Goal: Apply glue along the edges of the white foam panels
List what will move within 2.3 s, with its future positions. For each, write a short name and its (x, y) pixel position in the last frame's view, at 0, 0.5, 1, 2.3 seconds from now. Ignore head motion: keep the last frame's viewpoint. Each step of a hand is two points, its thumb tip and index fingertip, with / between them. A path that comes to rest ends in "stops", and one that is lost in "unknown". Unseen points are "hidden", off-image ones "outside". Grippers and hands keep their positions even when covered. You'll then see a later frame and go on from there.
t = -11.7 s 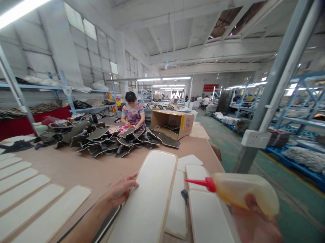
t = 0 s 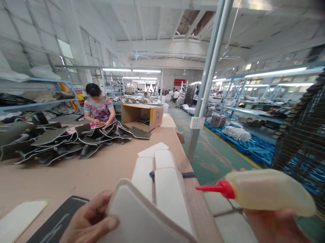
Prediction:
glue squeeze bottle with red nozzle: (265, 191) (232, 183) (233, 167) (176, 153)
rounded white foam panel: hidden hidden outside (129, 191)
right hand: (261, 195)/(251, 176) (241, 186)/(239, 176) (236, 170)/(235, 162) (179, 149)/(173, 144)

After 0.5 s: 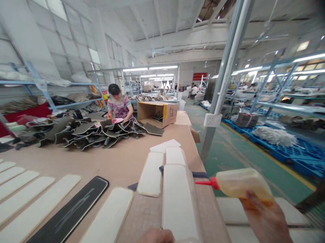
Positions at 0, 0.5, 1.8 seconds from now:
glue squeeze bottle with red nozzle: (241, 184) (244, 167) (180, 147)
rounded white foam panel: hidden (167, 226) (136, 175)
right hand: (250, 188)/(252, 178) (246, 171)/(249, 163) (182, 143)/(178, 138)

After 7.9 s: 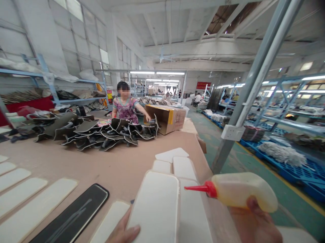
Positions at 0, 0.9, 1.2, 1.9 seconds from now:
glue squeeze bottle with red nozzle: (241, 191) (233, 190) (233, 192) (235, 198)
left hand: (138, 224)/(140, 202) (140, 212)/(145, 189) (141, 208)/(146, 187) (143, 199)/(146, 180)
right hand: (248, 192)/(243, 184) (236, 194)/(239, 184) (237, 197)/(236, 184) (237, 208)/(236, 188)

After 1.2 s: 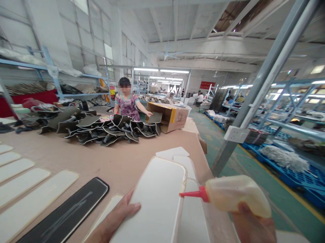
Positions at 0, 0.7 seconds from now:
left hand: (140, 204)/(146, 184) (143, 195)/(146, 176)
right hand: (239, 199)/(238, 186) (238, 210)/(238, 190)

